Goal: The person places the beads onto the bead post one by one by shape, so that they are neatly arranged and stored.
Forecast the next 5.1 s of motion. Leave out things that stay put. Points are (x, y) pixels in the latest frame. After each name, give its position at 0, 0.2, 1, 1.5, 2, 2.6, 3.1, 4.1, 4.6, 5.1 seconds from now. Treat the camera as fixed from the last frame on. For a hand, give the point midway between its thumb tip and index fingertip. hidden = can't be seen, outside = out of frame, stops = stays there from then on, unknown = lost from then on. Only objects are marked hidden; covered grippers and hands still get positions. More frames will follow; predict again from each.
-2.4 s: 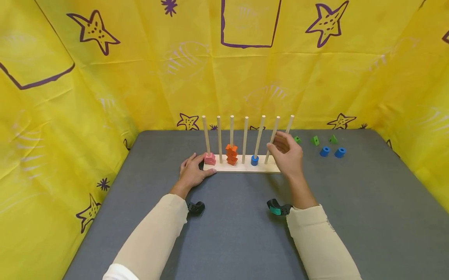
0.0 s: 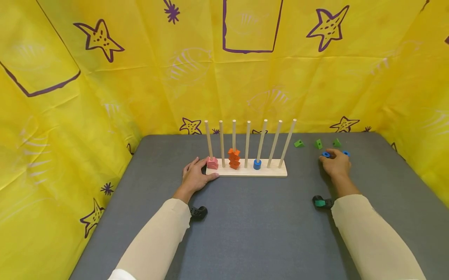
blue cylindrical bead: (326, 156) (327, 154) (325, 129) (315, 116) (294, 111) (275, 111) (268, 115) (264, 129) (261, 142) (259, 153)
right hand: (324, 153) (325, 151) (322, 126) (312, 114) (290, 108) (271, 109) (262, 113) (262, 124) (258, 141) (257, 152)

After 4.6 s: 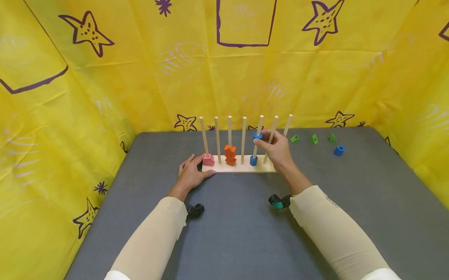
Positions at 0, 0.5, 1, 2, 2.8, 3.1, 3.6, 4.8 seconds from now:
blue cylindrical bead: (257, 138) (255, 149) (254, 155) stops
right hand: (254, 137) (253, 148) (253, 153) (287, 138) (346, 125) (351, 125) (349, 134) (337, 149)

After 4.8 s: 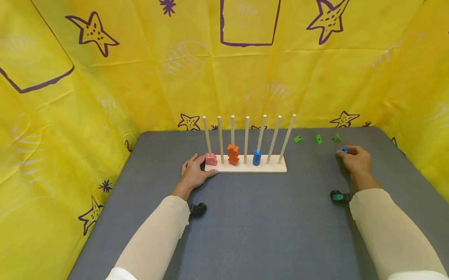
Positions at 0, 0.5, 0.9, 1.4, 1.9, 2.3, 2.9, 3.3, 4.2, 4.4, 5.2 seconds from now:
blue cylindrical bead: (344, 151) (350, 147) (351, 136) (337, 125) (314, 112) (290, 105) (271, 105) (266, 108) (265, 117) (264, 121) (261, 134)
right hand: (342, 150) (347, 145) (348, 133) (336, 123) (311, 109) (287, 101) (268, 102) (262, 106) (262, 112) (262, 115) (259, 130)

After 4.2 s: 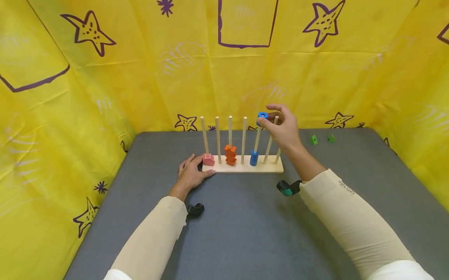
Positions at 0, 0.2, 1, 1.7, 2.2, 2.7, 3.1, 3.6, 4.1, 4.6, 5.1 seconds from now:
blue cylindrical bead: (262, 117) (262, 121) (258, 134) (257, 146) stops
right hand: (260, 113) (260, 116) (257, 130) (256, 141) (257, 144) (261, 143) (274, 135) (312, 121) (305, 120) (297, 133) (294, 140)

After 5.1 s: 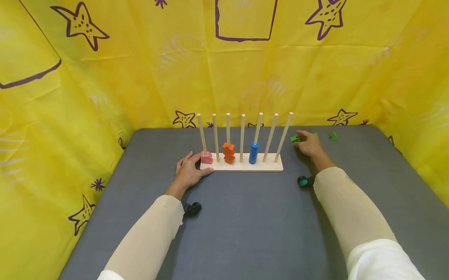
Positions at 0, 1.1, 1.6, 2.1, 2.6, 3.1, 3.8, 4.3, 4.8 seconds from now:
green triangular bead: (295, 138) (298, 126) (301, 110) (291, 111) (287, 117) (284, 128) (278, 144) (276, 154) (275, 159)
right hand: (295, 137) (299, 123) (300, 107) (291, 108) (287, 114) (284, 126) (277, 142) (275, 152) (274, 157)

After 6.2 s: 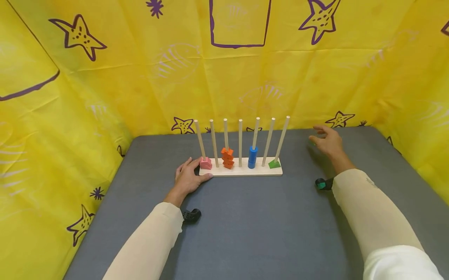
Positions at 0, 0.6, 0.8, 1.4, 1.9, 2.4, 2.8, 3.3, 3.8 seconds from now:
green triangular bead: (313, 139) (312, 138) (312, 140) (314, 138) (311, 121) (300, 112) (290, 114) (288, 115) (286, 120)
right hand: (311, 131) (309, 138) (309, 141) (311, 138) (309, 120) (298, 111) (287, 114) (285, 114) (284, 118)

